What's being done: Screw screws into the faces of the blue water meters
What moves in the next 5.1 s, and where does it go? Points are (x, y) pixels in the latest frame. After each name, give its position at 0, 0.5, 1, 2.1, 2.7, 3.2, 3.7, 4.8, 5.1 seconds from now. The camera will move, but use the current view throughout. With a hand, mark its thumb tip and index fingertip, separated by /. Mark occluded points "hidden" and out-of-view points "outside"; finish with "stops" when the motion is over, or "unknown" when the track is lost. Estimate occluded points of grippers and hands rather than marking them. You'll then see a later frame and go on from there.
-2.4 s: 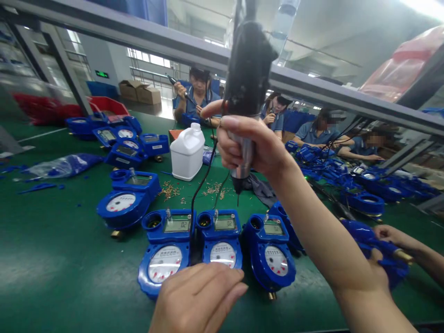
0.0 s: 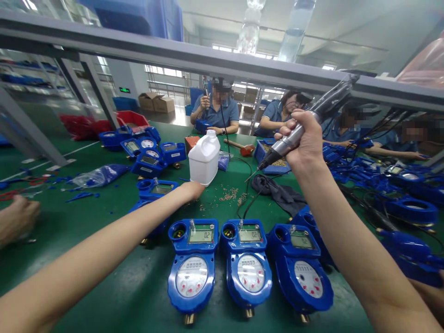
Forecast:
electric screwdriver: (305, 128) (314, 139) (297, 128) (114, 157) (141, 147) (141, 163) (141, 166) (120, 164) (130, 164)
blue water meter: (193, 265) (193, 265) (193, 265) (193, 265) (192, 265) (195, 252) (196, 251) (175, 253) (174, 252)
right hand: (291, 113)/(299, 116) (299, 127)/(305, 127) (274, 118)/(284, 116) (100, 165)/(114, 144) (134, 146)/(135, 130) (136, 170)/(141, 160) (138, 169)/(142, 159) (115, 160)/(119, 151) (125, 165)/(130, 155)

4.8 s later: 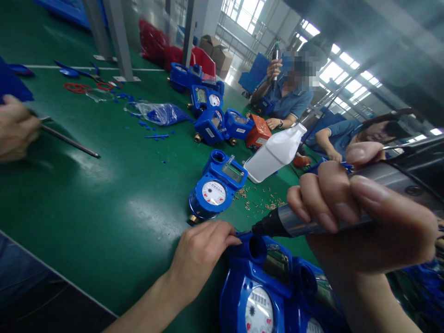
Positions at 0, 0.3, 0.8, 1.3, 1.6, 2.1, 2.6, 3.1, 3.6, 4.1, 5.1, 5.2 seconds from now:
electric screwdriver: (371, 196) (352, 189) (329, 186) (330, 187) (313, 191) (313, 195) (314, 194) (356, 195) hidden hidden hidden hidden
blue water meter: (258, 291) (257, 289) (257, 286) (259, 287) (260, 289) (260, 291) (259, 292) (257, 298) (271, 301) stops
left hand: (235, 237)/(233, 240) (232, 247)/(232, 227) (247, 285)/(239, 258) (252, 281)/(238, 257) (252, 283)/(239, 255) (252, 285)/(237, 258) (251, 283)/(236, 258) (246, 279)/(227, 256) (224, 282)/(234, 275) outside outside outside
right hand: (352, 176)/(370, 161) (329, 181)/(343, 165) (300, 186)/(311, 170) (296, 187)/(309, 171) (278, 193)/(297, 187) (280, 198)/(297, 188) (282, 200)/(296, 188) (306, 204)/(315, 172) unknown

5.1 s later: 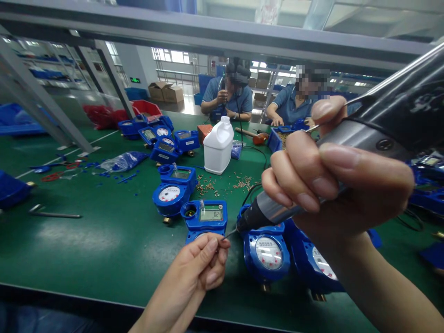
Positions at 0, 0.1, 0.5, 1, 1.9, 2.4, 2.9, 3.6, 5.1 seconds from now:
electric screwdriver: hidden hidden hidden (318, 124) (244, 149) (250, 156) (250, 160) (251, 159) hidden
blue water meter: (206, 227) (206, 227) (206, 227) (206, 227) hidden hidden hidden (206, 239) (199, 229)
left hand: (218, 237)/(231, 245) (216, 236)/(230, 243) (224, 244)/(231, 248) (190, 237)/(181, 220) unknown

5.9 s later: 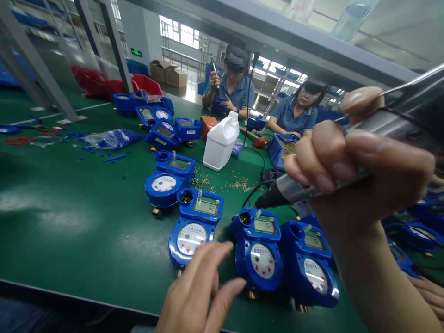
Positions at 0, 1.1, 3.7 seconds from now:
electric screwdriver: (375, 139) (249, 156) (327, 109)
blue water meter: (259, 250) (261, 250) (263, 258)
left hand: (243, 271)/(233, 241) (248, 244)/(230, 226) (220, 228)/(217, 206)
right hand: (355, 130)/(379, 119) (231, 168)/(240, 162) (301, 101)/(311, 114)

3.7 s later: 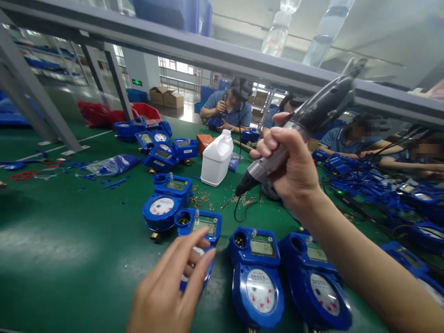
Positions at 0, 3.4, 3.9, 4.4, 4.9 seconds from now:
electric screwdriver: (295, 134) (338, 210) (345, 221) (397, 186) (358, 168)
left hand: (214, 250)/(211, 227) (252, 275)/(232, 258) (244, 279)/(231, 258) unknown
right hand: (272, 129)/(284, 137) (313, 227)/(312, 213) (313, 241)/(309, 209) (379, 190)/(379, 177) (344, 163)/(346, 160)

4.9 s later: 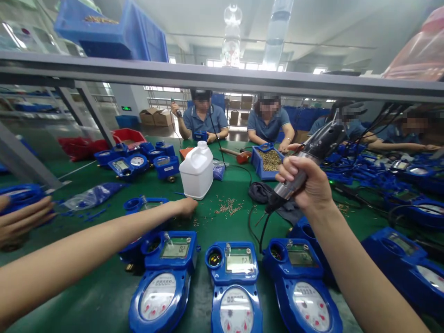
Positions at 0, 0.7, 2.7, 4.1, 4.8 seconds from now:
electric screwdriver: (307, 162) (328, 159) (309, 176) (262, 185) (260, 195)
blue water meter: (304, 291) (304, 291) (295, 290) (304, 288) (305, 290)
left hand: (201, 188)/(198, 192) (199, 194)/(195, 202) (290, 330)/(285, 329) (316, 328)/(286, 290) (319, 331)/(289, 302)
right hand: (292, 159)/(296, 155) (310, 156)/(317, 152) (286, 181)/(288, 162) (248, 197)/(248, 184) (246, 209)/(249, 199)

